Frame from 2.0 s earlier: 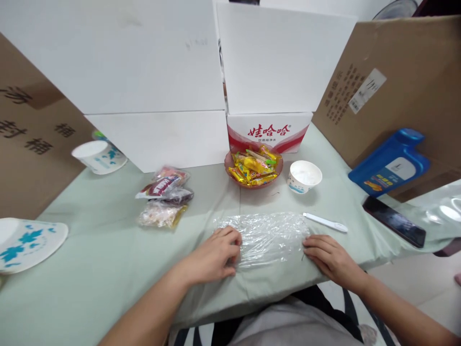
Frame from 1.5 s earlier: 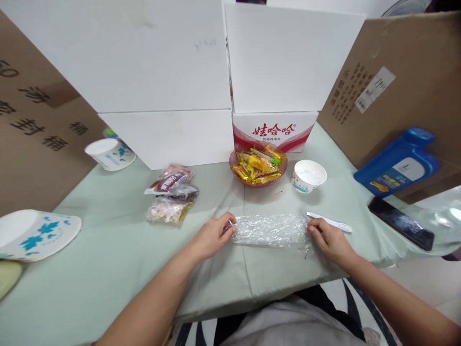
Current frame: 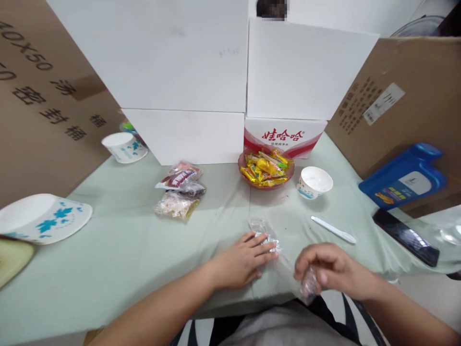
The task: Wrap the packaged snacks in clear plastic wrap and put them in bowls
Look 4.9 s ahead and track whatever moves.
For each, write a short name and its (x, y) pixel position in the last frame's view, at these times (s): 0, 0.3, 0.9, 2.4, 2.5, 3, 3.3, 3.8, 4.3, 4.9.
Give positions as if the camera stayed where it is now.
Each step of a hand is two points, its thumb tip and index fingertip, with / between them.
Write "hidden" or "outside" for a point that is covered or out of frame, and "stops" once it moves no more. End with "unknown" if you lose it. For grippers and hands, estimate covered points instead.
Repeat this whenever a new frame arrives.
clear plastic wrap sheet: (282, 261) (270, 243) (263, 237) (258, 226) (261, 225) (268, 229) (265, 230) hidden hidden hidden
clear plastic wrap sheet: (179, 179) (179, 179) (179, 179) (179, 179) (179, 179) (179, 179) (179, 179) (176, 179) (257, 234) (259, 231)
red and white snack packet: (177, 180) (177, 180) (177, 180) (177, 180) (177, 180) (177, 180) (177, 180) (175, 179) (257, 234) (257, 231)
white utility knife: (333, 230) (333, 230) (333, 230) (333, 230) (333, 230) (333, 230) (333, 230) (333, 230) (317, 223) (298, 224)
left hand: (262, 275)/(278, 257) (264, 282)/(280, 262) (261, 273)/(273, 257) (250, 239)/(261, 233) (250, 240)/(260, 233) (243, 228)/(249, 224) (231, 212)/(235, 203) (173, 186)/(167, 175) (244, 214)/(244, 223) (256, 240)/(255, 227)
right hand: (316, 281)/(298, 278) (271, 210)/(266, 214) (261, 230)/(252, 228) (261, 216)/(259, 216) (266, 213)/(260, 210) (288, 200)/(281, 201) (276, 235)/(264, 229) (319, 188)/(316, 181) (321, 225)/(314, 219) (303, 225)/(291, 220)

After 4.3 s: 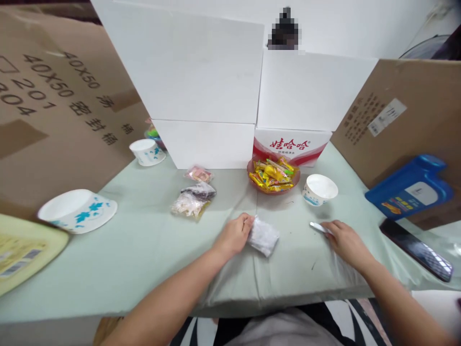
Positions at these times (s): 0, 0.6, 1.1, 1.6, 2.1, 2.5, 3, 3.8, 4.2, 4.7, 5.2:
clear plastic wrap sheet: (263, 236) (265, 233) (257, 233) (271, 233) (275, 234) (274, 249) (273, 250) (279, 247) (279, 247) (271, 246) (269, 245)
red and white snack packet: (263, 236) (264, 233) (255, 233) (273, 233) (275, 233) (276, 240) (276, 240) (301, 180) (276, 159) stops
white utility knife: (322, 229) (303, 228) (346, 234) stops
left hand: (251, 216)/(251, 225) (262, 241)/(261, 229) (262, 241)/(262, 222) (243, 229)/(246, 225) (255, 232)/(256, 228) (258, 275)/(251, 274) (248, 250)/(256, 224) (251, 284)/(257, 227) (258, 251)/(261, 228) (252, 268)/(256, 223) (255, 293)/(255, 265)
right hand: (326, 232)/(319, 226) (308, 230)/(297, 225) (261, 245)/(254, 237) (303, 229)/(298, 229) (287, 233)/(286, 216) (294, 270)/(293, 277) (296, 257)/(295, 230) (297, 189)/(303, 174) (277, 167)/(278, 160) (292, 246)/(292, 222) (305, 297)/(303, 281)

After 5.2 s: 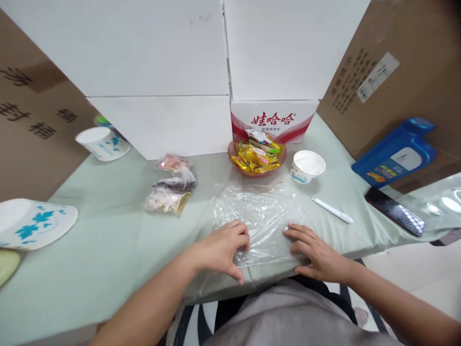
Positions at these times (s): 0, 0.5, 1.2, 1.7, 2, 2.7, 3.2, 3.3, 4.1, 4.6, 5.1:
clear plastic wrap sheet: (258, 229) (264, 231) (252, 217) (264, 218) (260, 218) (265, 214) (263, 213) (262, 213) (278, 235) (270, 233) (263, 229)
left hand: (247, 278)/(245, 251) (231, 265)/(233, 260) (215, 206)/(215, 198) (251, 248)/(254, 214) (246, 248)/(249, 211) (225, 236)/(227, 238) (226, 209)/(227, 210) (226, 207)/(226, 208) (260, 251)/(266, 234) (261, 262)/(274, 258) (260, 263)/(272, 254)
right hand: (296, 272)/(294, 258) (308, 240)/(307, 242) (287, 199)/(286, 197) (293, 197)/(293, 190) (277, 236)/(273, 206) (311, 224)/(305, 223) (299, 202)/(296, 202) (298, 201)/(295, 201) (310, 238)/(303, 235) (268, 204)/(265, 205) (263, 226)/(253, 216)

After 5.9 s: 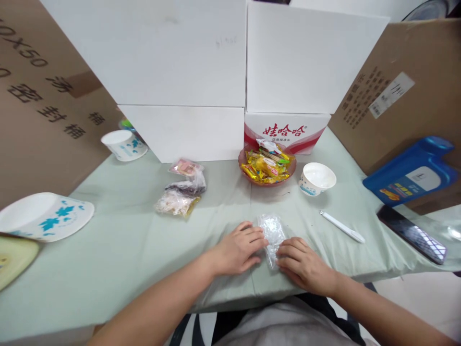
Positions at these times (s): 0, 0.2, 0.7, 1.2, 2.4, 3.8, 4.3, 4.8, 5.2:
clear plastic wrap sheet: (272, 239) (272, 232) (266, 225) (265, 226) (248, 229) hidden hidden hidden hidden
dark brown snack packet: (186, 187) (186, 187) (186, 187) (186, 187) (186, 187) (271, 227) (270, 223) stops
clear plastic wrap sheet: (188, 185) (188, 185) (188, 185) (188, 185) (188, 185) (272, 227) (276, 221) (273, 221) (267, 221)
white utility knife: (342, 227) (342, 227) (342, 227) (342, 227) hidden (308, 220) (317, 218) (339, 231) (339, 231)
left hand: (259, 260)/(269, 247) (258, 256)/(269, 250) (256, 248)/(268, 238) (257, 249)/(266, 237) (252, 242)/(256, 234) (256, 240)/(265, 227) (255, 240)/(260, 230) (256, 237)/(257, 214) (245, 228)/(249, 219)
right hand: (284, 268)/(275, 266) (281, 243)/(275, 244) (268, 217)/(268, 218) (270, 232)/(263, 225) (203, 203)/(194, 182) (312, 222)/(304, 214) (322, 220)/(315, 214) (272, 237)/(267, 224) (277, 243)/(263, 233)

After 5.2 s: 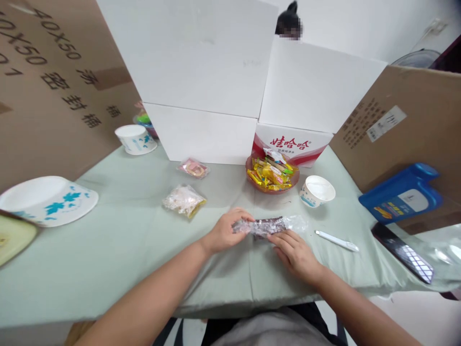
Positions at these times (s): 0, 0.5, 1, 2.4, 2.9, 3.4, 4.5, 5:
dark brown snack packet: (268, 228) (267, 229) (263, 229) (267, 232) (270, 244) (282, 166) (236, 182) (257, 152)
clear plastic wrap sheet: (269, 227) (265, 228) (265, 225) (265, 240) (261, 248) (276, 256) (274, 262) (271, 257)
left hand: (249, 230)/(254, 223) (241, 222)/(236, 226) (255, 246)/(259, 240) (238, 282)/(239, 280) (252, 247)/(248, 242) (249, 262)/(254, 246) (249, 257)/(253, 245) (249, 255)/(253, 244)
right hand: (278, 249)/(265, 238) (287, 234)/(283, 226) (275, 224)/(270, 220) (285, 241)/(282, 243) (280, 253)/(262, 233) (278, 169)/(277, 160) (235, 197)/(233, 181) (258, 159)/(253, 146)

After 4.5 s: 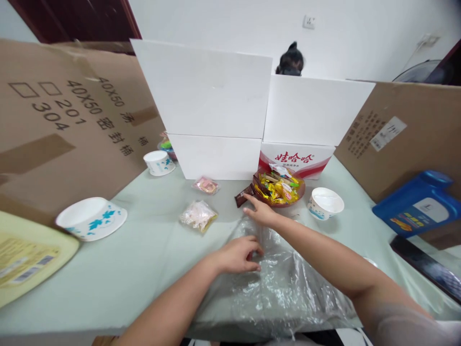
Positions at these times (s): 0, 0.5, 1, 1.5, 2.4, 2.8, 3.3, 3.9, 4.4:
dark brown snack packet: (245, 196) (263, 168) (263, 183) stops
clear plastic wrap sheet: (285, 277) (282, 272) (276, 271) (276, 268) (283, 267) (282, 245) (276, 242) stops
left hand: (259, 272)/(263, 259) (260, 270)/(263, 258) (258, 247)/(261, 247) (253, 250)/(253, 225) (248, 299)/(252, 298) (252, 243)/(248, 239) (246, 231)/(243, 217) (267, 277)/(279, 259) (265, 277)/(279, 259)
right hand: (244, 211)/(242, 195) (263, 174)/(259, 162) (277, 239)/(275, 233) (285, 237)/(288, 218) (343, 312)/(333, 305) (327, 242)/(322, 246) (311, 233)/(310, 225) (315, 234)/(314, 221) (296, 251)/(292, 234)

